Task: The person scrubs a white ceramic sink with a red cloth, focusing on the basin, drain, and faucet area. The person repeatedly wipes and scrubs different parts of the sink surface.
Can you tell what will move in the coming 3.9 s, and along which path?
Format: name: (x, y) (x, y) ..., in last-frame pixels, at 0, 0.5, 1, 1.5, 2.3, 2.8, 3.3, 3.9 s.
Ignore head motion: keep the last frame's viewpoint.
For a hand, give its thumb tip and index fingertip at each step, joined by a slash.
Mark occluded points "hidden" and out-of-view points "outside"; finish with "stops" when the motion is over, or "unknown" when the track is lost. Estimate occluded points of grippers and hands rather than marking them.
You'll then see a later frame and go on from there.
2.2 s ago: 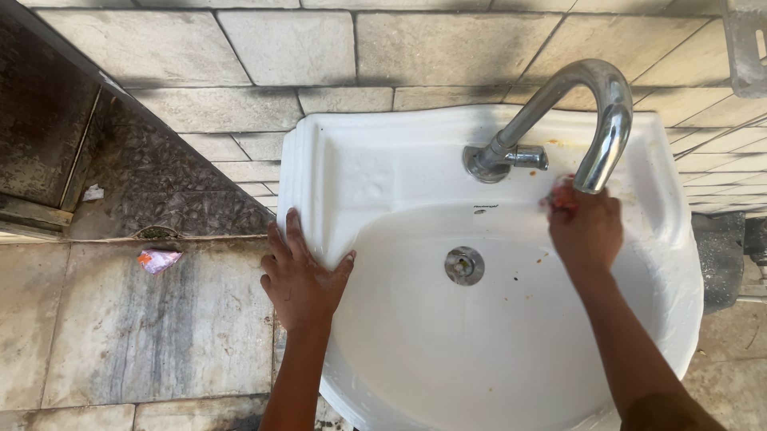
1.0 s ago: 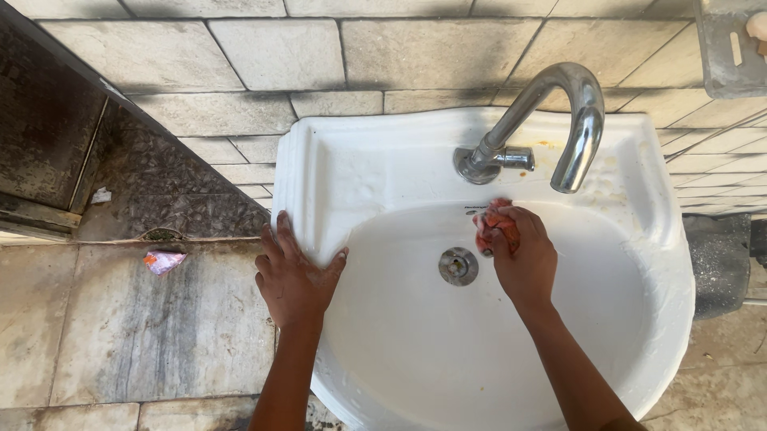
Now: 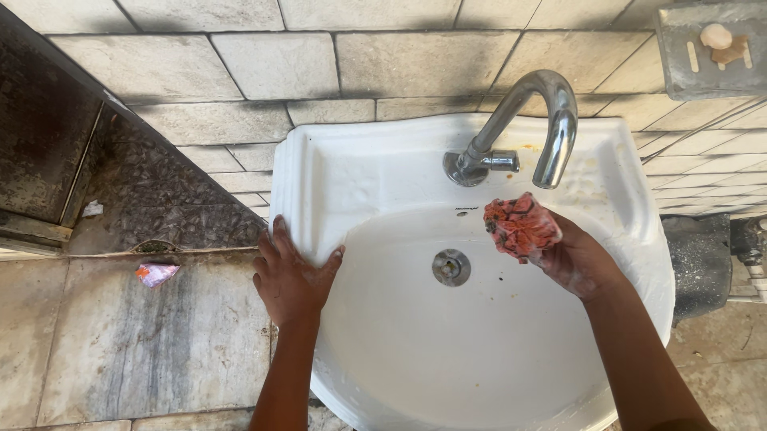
red cloth: (520, 226) (475, 276) (426, 254) (399, 269) (417, 319) (416, 316) (419, 292) (414, 256)
right hand: (539, 219)/(517, 205) (481, 264)/(476, 261) (432, 262)/(430, 237) (400, 281)/(392, 262) (425, 332)/(412, 324) (421, 330)/(404, 319) (421, 304)/(408, 289) (408, 265)/(406, 246)

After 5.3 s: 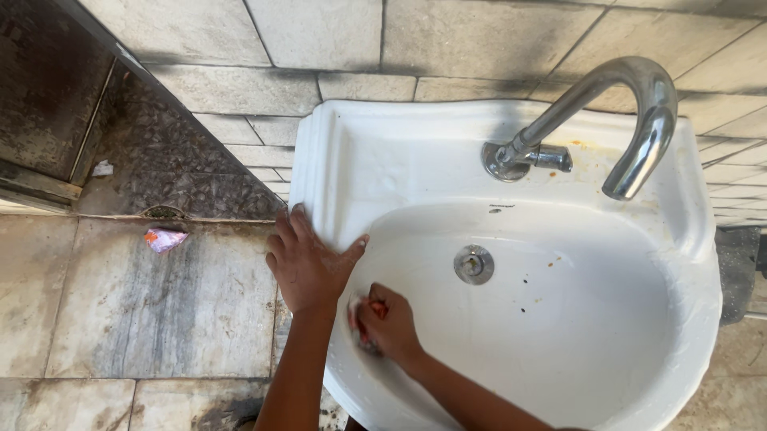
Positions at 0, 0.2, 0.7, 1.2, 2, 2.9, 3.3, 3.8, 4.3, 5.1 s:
red cloth: (369, 318) (426, 296) (414, 283) (410, 251) (427, 246) (448, 247) (454, 241) (449, 230) (445, 233) (486, 232)
right hand: (361, 307)/(371, 316) (424, 291)/(428, 299) (415, 273)/(416, 286) (408, 255)/(420, 244) (428, 261)/(442, 238) (452, 259)/(463, 242) (460, 250)/(465, 234) (447, 231)/(466, 221) (449, 251)/(449, 220) (498, 259)/(500, 220)

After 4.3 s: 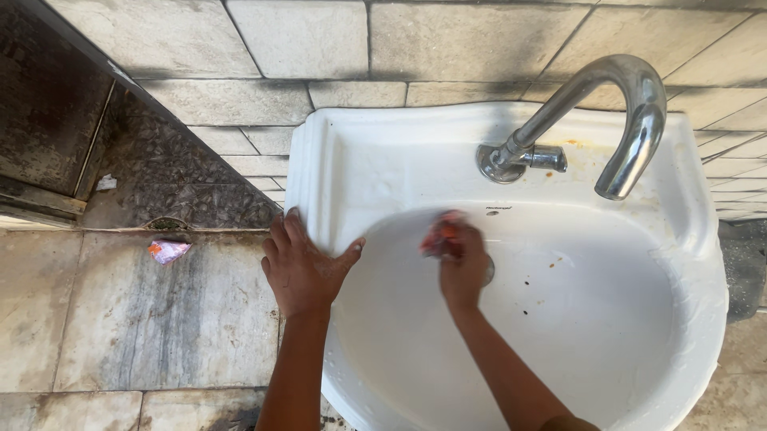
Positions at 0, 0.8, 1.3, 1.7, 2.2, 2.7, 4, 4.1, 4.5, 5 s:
red cloth: (443, 237) (484, 234) (482, 233) (482, 234) (547, 231) (559, 229) (394, 248) (430, 242) (379, 260) (483, 239)
right hand: (447, 254)/(447, 224) (497, 262)/(498, 223) (481, 237)/(491, 219) (483, 241)/(486, 219) (543, 230)/(568, 231) (547, 231)/(570, 227) (395, 262)/(403, 239) (426, 251)/(433, 233) (383, 283)/(389, 248) (477, 251)/(491, 238)

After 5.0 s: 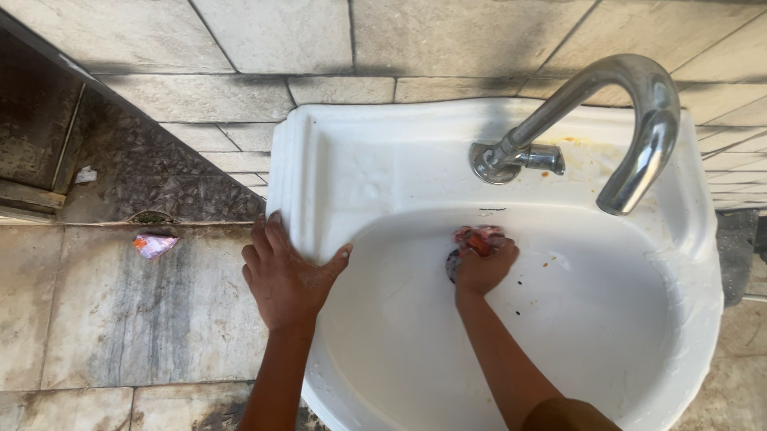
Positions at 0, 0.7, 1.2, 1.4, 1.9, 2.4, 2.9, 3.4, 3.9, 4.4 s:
red cloth: (478, 241) (381, 246) (375, 250) (471, 227) (473, 239) (492, 244) (499, 247) (475, 251) (468, 247) (430, 233)
left hand: (347, 254)/(271, 221) (347, 257)/(275, 219) (347, 255)/(275, 217) (344, 257)/(274, 218) (346, 260)/(274, 219) (349, 260)/(276, 221) (346, 257)/(272, 215) (345, 260)/(274, 216) (348, 257)/(337, 219) (339, 255)/(324, 219)
right hand: (472, 253)/(485, 240) (379, 267)/(381, 247) (379, 261)/(378, 241) (479, 231)/(486, 211) (468, 242)/(468, 220) (489, 247)/(493, 227) (499, 251)/(502, 235) (493, 255)/(493, 239) (481, 255)/(482, 235) (451, 237)/(449, 221)

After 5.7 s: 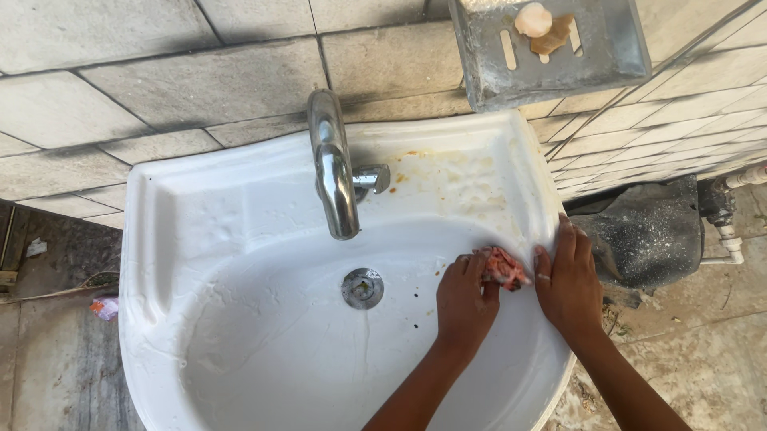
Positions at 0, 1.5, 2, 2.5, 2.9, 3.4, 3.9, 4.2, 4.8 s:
red cloth: (502, 268) (440, 268) (441, 270) (441, 270) (441, 270) (441, 270) (441, 270) (441, 270) (448, 269)
left hand: (488, 279)/(486, 252) (422, 267)/(418, 244) (401, 311)/(414, 307) (411, 344)/(422, 340) (445, 370)/(458, 367) (562, 338)/(576, 334) (624, 364)/(630, 342) (586, 348)/(618, 308) (431, 278)/(422, 244)
right hand: (539, 248)/(564, 217) (546, 248)/(568, 215) (547, 244)/(569, 212) (546, 243)/(568, 212) (557, 273)/(575, 240) (605, 348)/(610, 322) (604, 401)/(612, 380) (596, 408)/(607, 388) (533, 291)/(567, 253)

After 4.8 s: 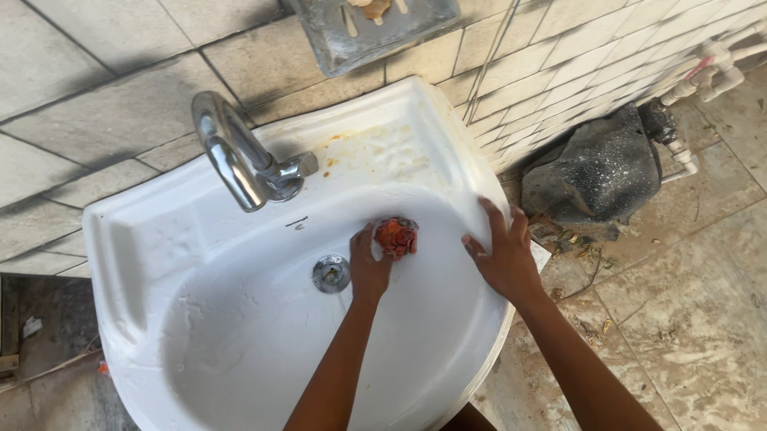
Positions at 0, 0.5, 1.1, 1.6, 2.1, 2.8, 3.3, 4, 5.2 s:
red cloth: (397, 237) (404, 265) (392, 248) (399, 244) (423, 279) (374, 289) (364, 333) (331, 384) (334, 401)
left hand: (388, 251)/(371, 222) (404, 276)/(405, 252) (393, 264)/(390, 245) (401, 258)/(400, 240) (415, 288)/(419, 272) (375, 296)/(370, 278) (350, 373)/(350, 336) (298, 398)/(291, 379) (296, 398)/(297, 388)
right hand: (469, 236)/(489, 195) (448, 211)/(472, 168) (446, 217)/(479, 176) (455, 252)/(471, 196) (457, 252)/(472, 196) (455, 245)/(477, 189) (389, 340)/(357, 326) (330, 376)/(341, 365) (336, 400)/(336, 389)

